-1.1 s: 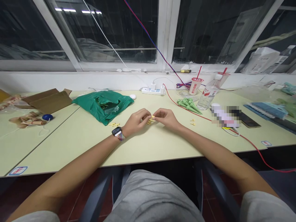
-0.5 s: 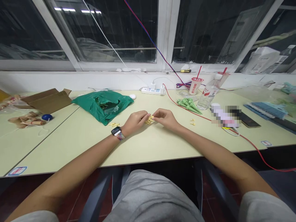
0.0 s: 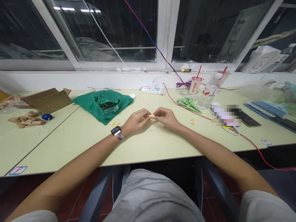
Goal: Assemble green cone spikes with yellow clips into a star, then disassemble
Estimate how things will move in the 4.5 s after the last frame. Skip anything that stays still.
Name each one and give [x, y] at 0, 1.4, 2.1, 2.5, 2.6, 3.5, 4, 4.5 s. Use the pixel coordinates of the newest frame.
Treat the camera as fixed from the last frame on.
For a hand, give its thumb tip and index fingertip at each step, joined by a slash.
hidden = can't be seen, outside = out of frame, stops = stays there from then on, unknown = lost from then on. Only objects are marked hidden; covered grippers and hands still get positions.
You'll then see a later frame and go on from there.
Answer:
small yellow clip: [150, 115] [121, 126] [121, 127] hidden hidden hidden hidden hidden
small yellow clip: [153, 116] [193, 121] stops
left hand: [152, 117]/[151, 118] [119, 128]/[123, 126] [119, 127]/[121, 122] [127, 127]/[129, 117] [126, 126]/[129, 117] [132, 121]/[136, 117] [138, 114]/[142, 113] [147, 115]/[147, 116]
right hand: [151, 118]/[154, 117] [194, 121]/[195, 122] [195, 120]/[194, 122] [186, 122]/[183, 116] [186, 122]/[182, 117] [165, 122]/[162, 121] [149, 121]/[147, 123] [150, 114]/[150, 115]

